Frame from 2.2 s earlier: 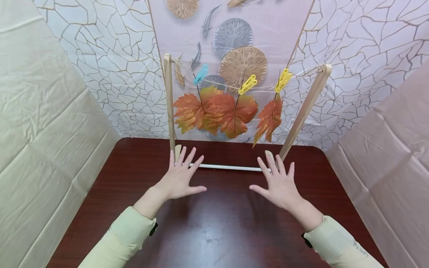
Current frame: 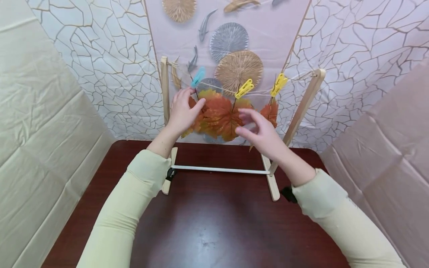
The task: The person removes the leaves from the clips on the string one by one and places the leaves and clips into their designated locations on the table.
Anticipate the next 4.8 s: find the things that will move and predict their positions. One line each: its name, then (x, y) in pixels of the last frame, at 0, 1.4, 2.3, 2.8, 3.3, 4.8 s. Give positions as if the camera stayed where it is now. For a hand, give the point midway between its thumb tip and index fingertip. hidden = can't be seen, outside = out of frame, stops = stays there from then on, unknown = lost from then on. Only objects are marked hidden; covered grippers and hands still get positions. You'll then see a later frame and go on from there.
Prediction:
orange maple leaf: (205, 113) (192, 123) (184, 126) (174, 132) (157, 147) (137, 207)
blue clothespin: (198, 78) (197, 80) (205, 67) (211, 64) (228, 66) (283, 182)
left hand: (205, 96) (201, 96) (196, 99) (189, 103) (175, 112) (167, 182)
right hand: (241, 120) (203, 73) (214, 62) (221, 59) (238, 61) (286, 181)

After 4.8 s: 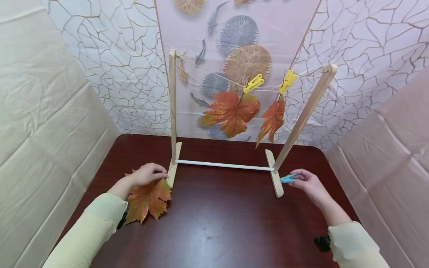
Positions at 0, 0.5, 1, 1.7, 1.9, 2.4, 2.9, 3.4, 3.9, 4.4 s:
orange maple leaf: (149, 199) (151, 203) (149, 208) (162, 210) stops
blue clothespin: (290, 179) (281, 195) (279, 203) stops
left hand: (172, 176) (173, 184) (168, 191) (178, 170) (185, 157) (202, 129) (213, 110) (226, 98) (241, 93) (251, 96)
right hand: (292, 178) (285, 195) (286, 203) (297, 172) (299, 157) (295, 124) (289, 98) (279, 83) (267, 75) (259, 78)

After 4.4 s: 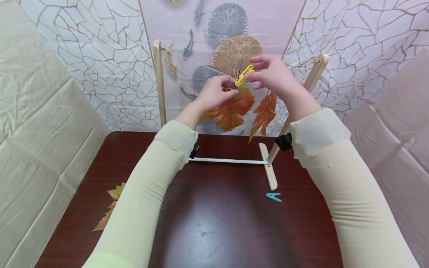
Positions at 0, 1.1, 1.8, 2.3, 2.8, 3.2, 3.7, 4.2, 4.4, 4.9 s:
orange maple leaf: (229, 109) (224, 114) (216, 116) (212, 123) (210, 127) (205, 132) (190, 144) (166, 160) (158, 165) (141, 182)
yellow clothespin: (244, 75) (249, 69) (254, 65) (257, 67) (259, 76) (262, 82) (276, 92) (290, 123) (294, 136) (292, 158)
left hand: (242, 89) (235, 93) (226, 95) (223, 97) (220, 102) (214, 110) (200, 122) (184, 133) (178, 139) (166, 152)
right hand: (249, 69) (256, 64) (263, 57) (267, 60) (264, 71) (267, 78) (280, 93) (297, 124) (301, 137) (299, 159)

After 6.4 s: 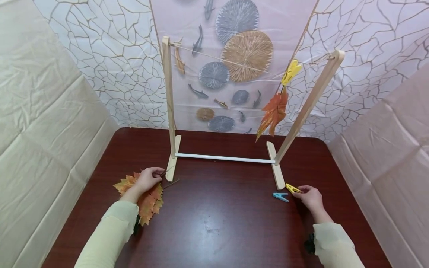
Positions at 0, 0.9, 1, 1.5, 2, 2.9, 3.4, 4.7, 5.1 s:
orange maple leaf: (145, 197) (129, 200) stops
orange maple leaf: (273, 113) (273, 113) (273, 113) (273, 113) (273, 113) (276, 115) (279, 117) (256, 120) (248, 121)
yellow clothespin: (292, 72) (292, 72) (292, 72) (292, 72) (292, 72) (292, 72) (293, 75) (314, 52) (317, 53)
left hand: (167, 173) (189, 137) (195, 133) (235, 105) (263, 91) (287, 94) (291, 92) (269, 97) (262, 97)
right hand: (301, 191) (319, 142) (321, 135) (323, 101) (316, 76) (297, 62) (296, 68) (316, 47) (321, 47)

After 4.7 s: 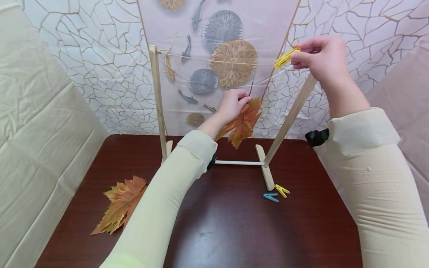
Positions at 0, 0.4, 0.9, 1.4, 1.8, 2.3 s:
orange maple leaf: (243, 123) (236, 124) (228, 136) (221, 143) (213, 149) (188, 160)
yellow clothespin: (287, 58) (291, 59) (301, 70) (305, 91) (310, 104) (314, 131)
left hand: (255, 101) (248, 101) (241, 110) (236, 121) (229, 124) (213, 130)
right hand: (294, 54) (298, 54) (306, 68) (307, 91) (311, 102) (319, 134)

